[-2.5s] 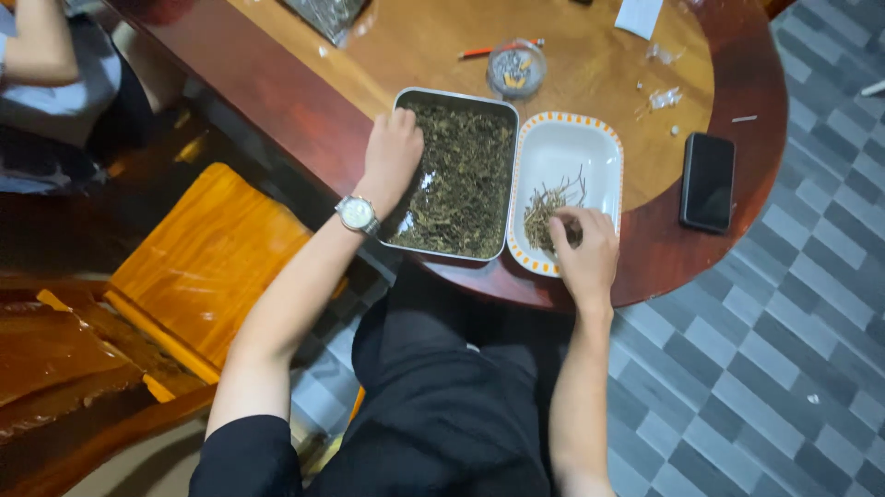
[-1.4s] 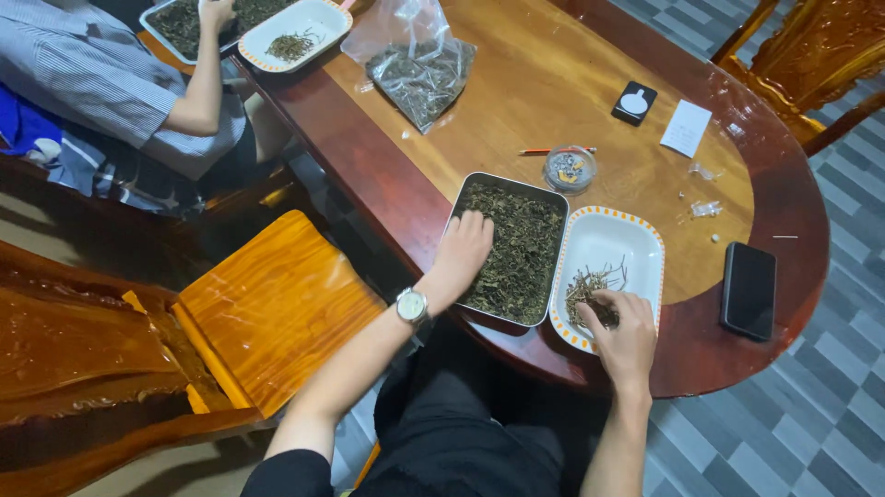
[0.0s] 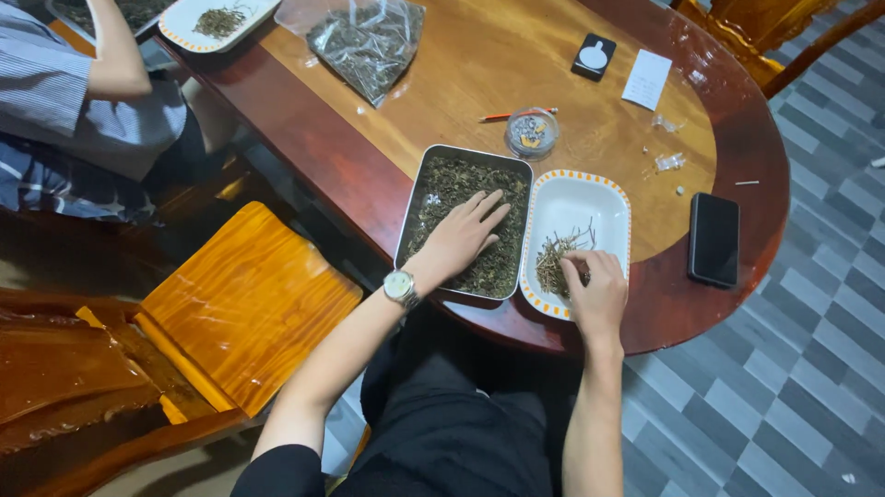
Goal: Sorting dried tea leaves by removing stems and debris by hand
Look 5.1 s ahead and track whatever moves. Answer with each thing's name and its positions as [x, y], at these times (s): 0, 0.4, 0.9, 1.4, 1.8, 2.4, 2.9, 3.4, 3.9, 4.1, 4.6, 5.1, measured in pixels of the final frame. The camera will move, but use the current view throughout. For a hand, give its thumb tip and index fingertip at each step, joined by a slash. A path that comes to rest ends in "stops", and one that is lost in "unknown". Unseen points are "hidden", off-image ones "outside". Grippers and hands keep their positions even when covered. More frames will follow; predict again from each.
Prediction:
thin dried tea stem: hidden hidden hidden hidden hidden [520, 210] [563, 243] hidden hidden hidden hidden hidden
thin dried tea stem: hidden hidden hidden hidden hidden hidden hidden hidden hidden hidden [515, 232] [572, 244]
left hand: [494, 239]/[504, 209] [472, 241]/[477, 220] [471, 202]/[465, 192] [479, 196]/[473, 189] [493, 195]/[496, 196] [517, 242]/[519, 234] [552, 264]/[555, 262] [497, 249]/[491, 247] [436, 242]/[441, 242] [435, 243]/[439, 242] [498, 257]/[515, 246] [537, 263]/[563, 258]

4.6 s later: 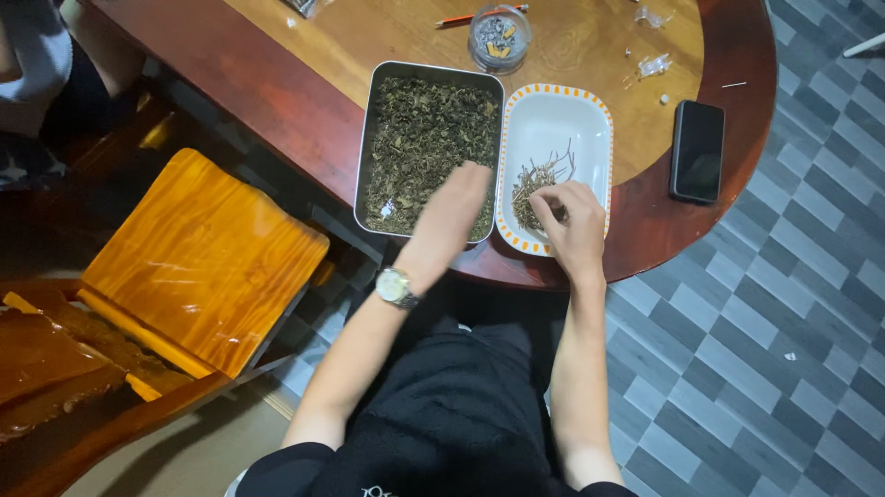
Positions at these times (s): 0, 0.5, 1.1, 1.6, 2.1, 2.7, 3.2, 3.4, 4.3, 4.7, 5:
thin dried tea stem: [484, 167] [548, 176] hidden hidden hidden hidden hidden hidden hidden hidden hidden
left hand: [467, 198]/[485, 183] [510, 200]/[539, 193] [444, 177]/[445, 189] [383, 146]/[388, 148] [397, 152]/[404, 150] [423, 171]/[436, 167] [415, 123]/[415, 117] [420, 144]/[421, 137] [426, 151]/[440, 150] [431, 150]/[438, 148] [432, 160]/[434, 142]

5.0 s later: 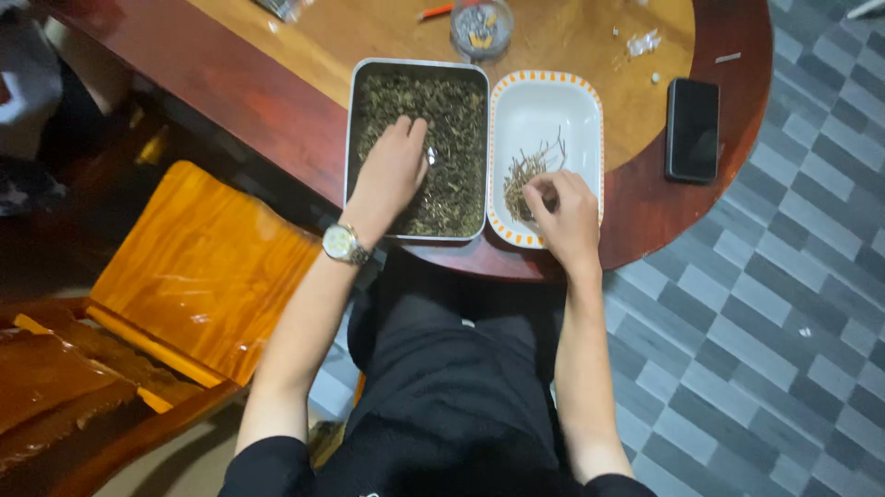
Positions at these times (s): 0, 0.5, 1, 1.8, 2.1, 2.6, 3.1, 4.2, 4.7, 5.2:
left hand: [420, 156]/[420, 138] [479, 174]/[483, 174] [511, 188]/[513, 191] [392, 186]/[387, 177] [405, 163]/[408, 157] [467, 182]/[474, 176] [511, 190]/[516, 187] [432, 163]/[432, 159] [443, 143]/[451, 142] [436, 145]/[442, 142]

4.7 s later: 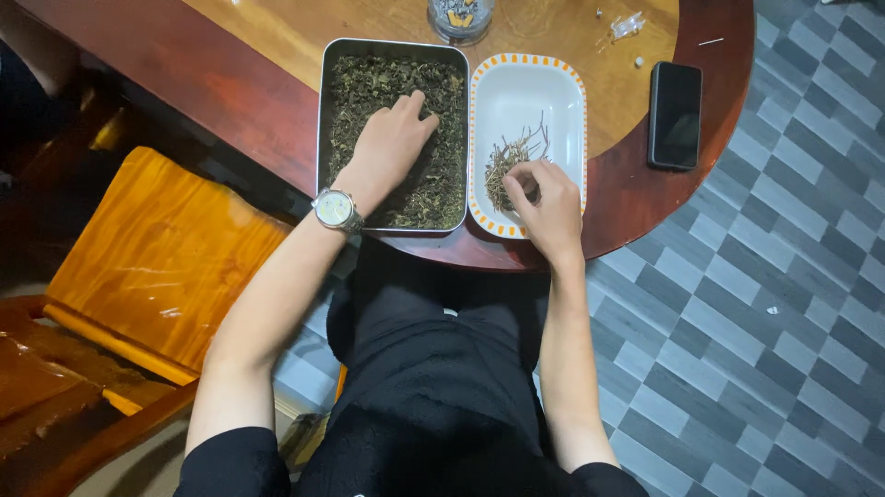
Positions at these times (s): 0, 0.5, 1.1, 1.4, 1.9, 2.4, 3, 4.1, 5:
thin pale tea stem: hidden hidden hidden [401, 129] [410, 198] [480, 174] hidden hidden hidden
left hand: [418, 131]/[427, 130] [411, 133]/[417, 130] [402, 135]/[403, 131] [403, 140]/[399, 137] [402, 204]/[402, 202] [382, 200]/[382, 198] [380, 190]/[369, 195] [380, 189]/[375, 192] [382, 197]/[372, 194]
right hand: [506, 175]/[509, 179] [503, 178]/[508, 181] [503, 179]/[507, 180] [503, 179]/[507, 180] [417, 195]/[425, 195] [467, 178]/[472, 181] [422, 155]/[421, 149] [406, 175]/[409, 165] [493, 183]/[506, 179]

